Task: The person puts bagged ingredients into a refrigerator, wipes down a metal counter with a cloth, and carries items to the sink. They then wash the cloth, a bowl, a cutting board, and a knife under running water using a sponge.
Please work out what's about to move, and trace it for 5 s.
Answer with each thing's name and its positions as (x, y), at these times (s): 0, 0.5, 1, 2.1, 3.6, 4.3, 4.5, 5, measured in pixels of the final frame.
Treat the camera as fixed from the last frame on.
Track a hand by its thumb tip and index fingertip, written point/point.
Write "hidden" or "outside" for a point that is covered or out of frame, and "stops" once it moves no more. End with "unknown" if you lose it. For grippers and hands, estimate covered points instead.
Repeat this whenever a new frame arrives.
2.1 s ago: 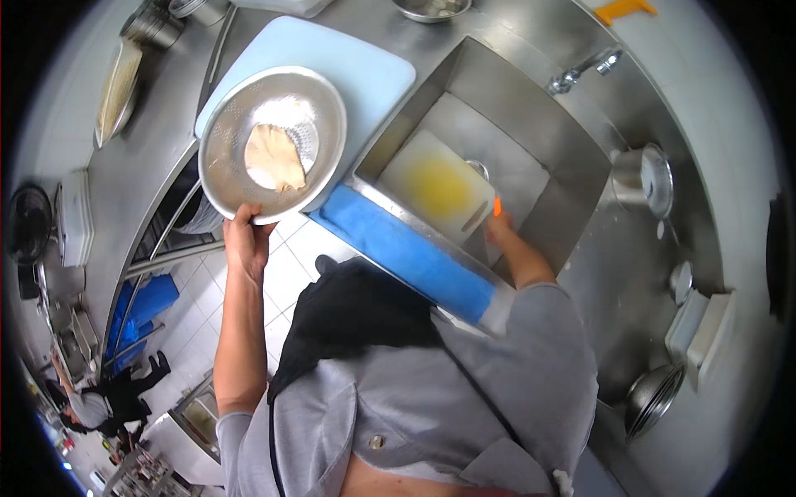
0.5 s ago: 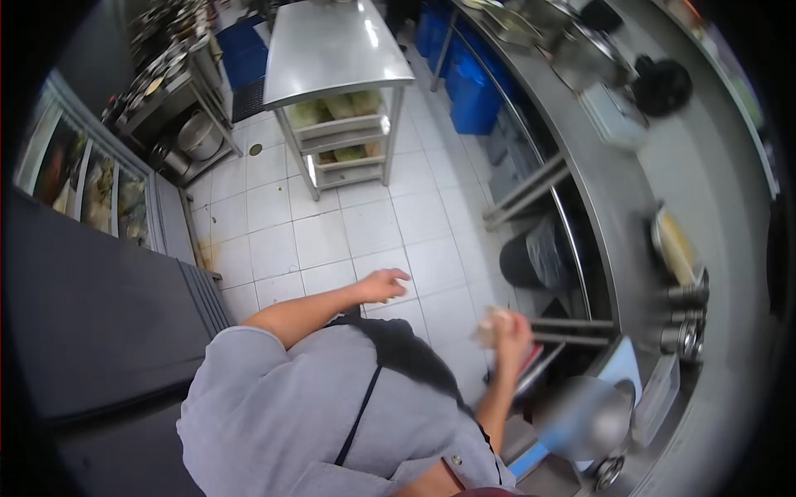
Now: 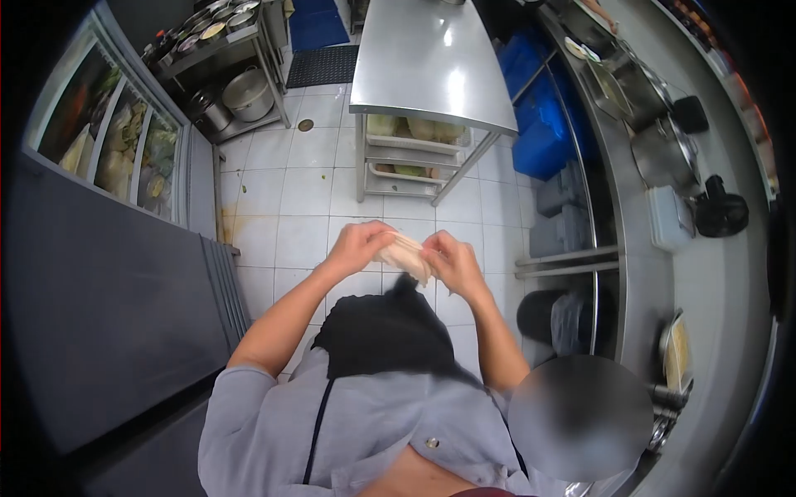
beige cleaning cloth: (405, 256) (413, 106) (403, 106) (389, 71) (476, 145) (500, 136) (466, 137) (474, 143)
left hand: (391, 238)/(391, 236) (393, 69)/(390, 58) (291, 193)/(285, 188) (279, 136)/(280, 135) (390, 37)/(392, 24) (372, 37)/(372, 24) (313, 71)/(312, 61) (291, 111)/(294, 108)
right hand: (425, 253)/(431, 247) (460, 76)/(462, 77) (401, 80)/(426, 73) (364, 39)/(385, 29) (471, 97)/(498, 106) (476, 84)/(501, 92) (429, 87)/(458, 85) (460, 101)/(483, 98)

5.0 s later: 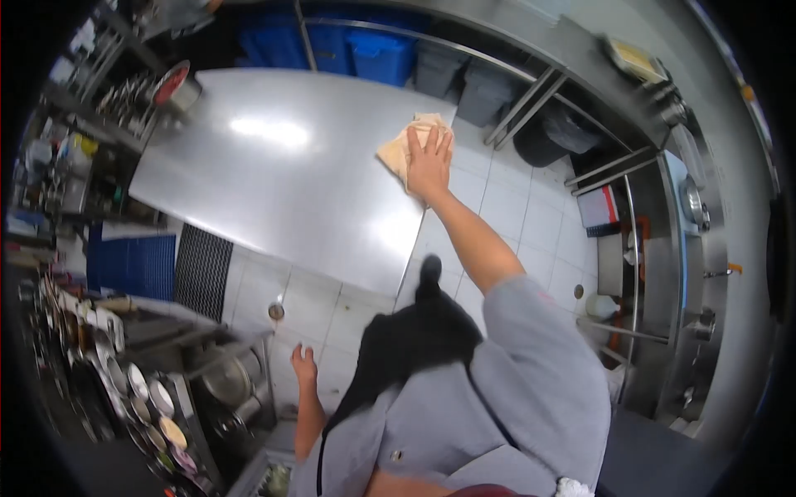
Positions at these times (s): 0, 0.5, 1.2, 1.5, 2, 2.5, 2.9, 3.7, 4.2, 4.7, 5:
perforated steel colander bowl: (694, 204) (694, 204) (694, 204) (694, 204) (694, 204) (694, 204) (694, 204) (694, 204) (696, 202) (703, 277) (699, 272)
beige cleaning cloth: (415, 152) (350, 314) (578, 280) (595, 339) (693, 287) (682, 269) stops
chrome faucet handle: hidden hidden hidden hidden (727, 262) (708, 272) (702, 270) stops
left hand: (309, 349)/(299, 343) (358, 349)/(352, 343) (475, 231)/(472, 233) (529, 178)/(524, 176) (684, 219)/(676, 223) (710, 245)/(705, 248) (699, 266)/(694, 272) (696, 225)/(686, 232) (686, 207)/(683, 204) (701, 264)/(696, 262) (699, 257)/(692, 257)
right hand: (407, 157)/(417, 129) (365, 305)/(362, 297) (590, 273)/(589, 279) (618, 325)/(615, 333) (707, 284)/(706, 284) (708, 271)/(709, 273) (704, 271)/(699, 268) (690, 267)/(685, 263) (693, 269)/(690, 266) (697, 263)/(697, 262) (687, 275)/(688, 275)

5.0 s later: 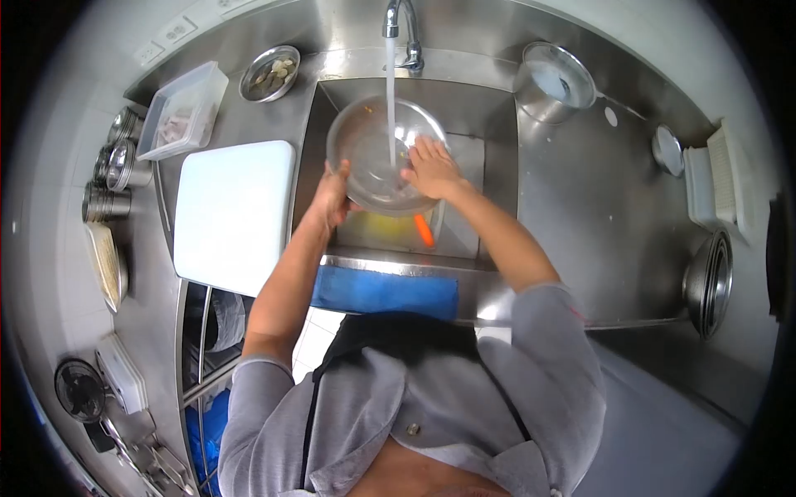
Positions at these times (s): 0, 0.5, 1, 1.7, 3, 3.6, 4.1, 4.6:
perforated steel colander bowl: (387, 155) (396, 160) (386, 157) (410, 150) (411, 144) (396, 141) (439, 176) (689, 219)
left hand: (347, 158)/(353, 160) (394, 104)/(401, 117) (344, 133)/(356, 139) (358, 145)/(374, 152) (405, 170)/(382, 158) (359, 151)/(372, 151) (391, 129)/(404, 134) (391, 117)/(406, 125)
right hand: (397, 174)/(404, 146) (397, 181)/(394, 177) (406, 208)/(404, 204) (359, 161)/(368, 135) (434, 128)/(428, 133) (402, 199)/(401, 195) (474, 178)/(472, 188) (698, 259)/(695, 260)

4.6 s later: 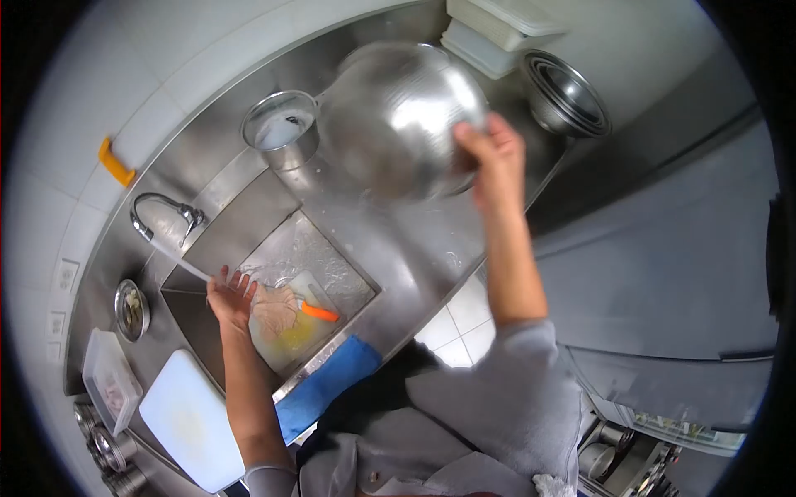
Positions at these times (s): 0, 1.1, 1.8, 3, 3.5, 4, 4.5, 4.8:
perforated steel colander bowl: (403, 121) (373, 185) (538, 70) hidden hidden hidden hidden hidden
beige cleaning cloth: (276, 308) (276, 308) (276, 308) (276, 308) (276, 308) (266, 318) (258, 323) (263, 312)
left hand: (210, 275)/(228, 266) (344, 235)/(331, 209) (520, 83)/(497, 64) (284, 205)/(293, 197) (208, 264)/(211, 263) (259, 371)/(264, 377) (250, 345)/(249, 338) (262, 302)/(257, 302)
right hand: (461, 125)/(465, 127) (436, 201)/(436, 180) (569, 97)/(571, 91) (570, 94)/(572, 88) (316, 219)/(315, 222) (287, 320)/(284, 317) (271, 314)/(267, 312) (245, 222)/(235, 221)

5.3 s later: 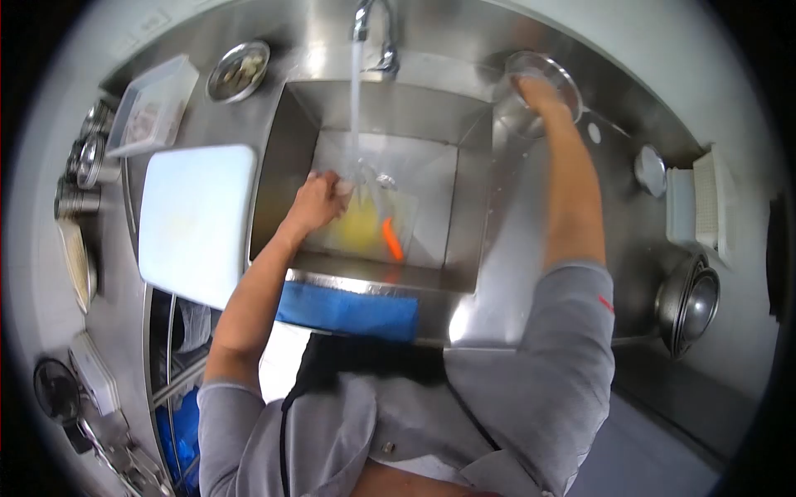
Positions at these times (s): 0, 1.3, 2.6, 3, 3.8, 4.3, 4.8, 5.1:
beige cleaning cloth: (342, 190) (340, 197) (328, 179) (345, 165) (336, 177) (317, 200) (329, 219) (314, 195)
soapy sponge: (531, 84) (330, 182) hidden hidden hidden hidden hidden hidden
left hand: (342, 196)/(335, 186) (364, 199)/(361, 189) (342, 165)/(351, 165) (343, 170)/(343, 171) (338, 166)/(346, 168) (298, 181)/(302, 184) (308, 180)/(315, 183) (303, 179)/(304, 181)
right hand: (524, 95)/(519, 82) (323, 176)/(323, 180) (317, 177)/(322, 176) (354, 145)/(357, 153) (328, 172)/(331, 175) (334, 163)/(332, 173) (282, 199)/(294, 212) (336, 159)/(337, 171)

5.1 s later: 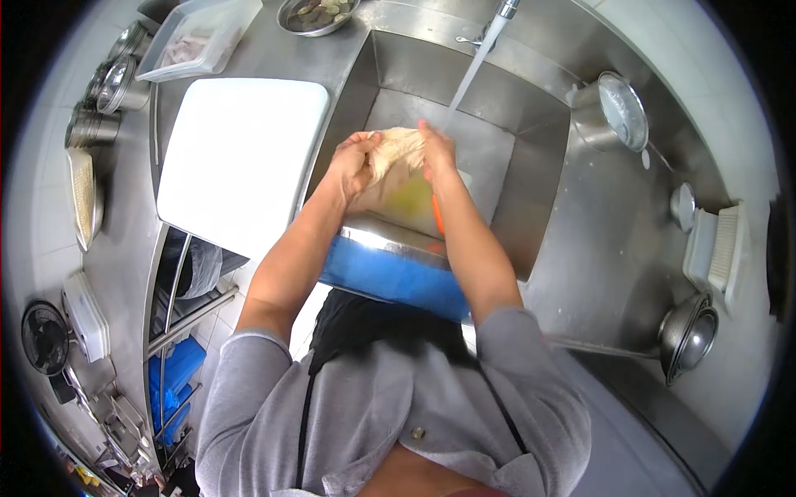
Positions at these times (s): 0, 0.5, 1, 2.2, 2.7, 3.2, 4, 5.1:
beige cleaning cloth: (393, 153) (413, 151) (434, 150) (437, 144) (438, 151) (438, 172) (419, 179) (441, 172)
left hand: (378, 133)/(378, 136) (442, 118)/(447, 129) (442, 117)/(441, 116) (428, 114)/(422, 117) (441, 110)/(442, 111) (438, 117)/(456, 135) (427, 124)/(440, 131) (456, 131)/(460, 139)
right hand: (415, 120)/(412, 133) (430, 122)/(426, 139) (441, 113)/(434, 127) (459, 116)/(455, 123) (447, 128)/(441, 137) (445, 111)/(444, 126) (432, 125)/(431, 140) (444, 117)/(443, 132)

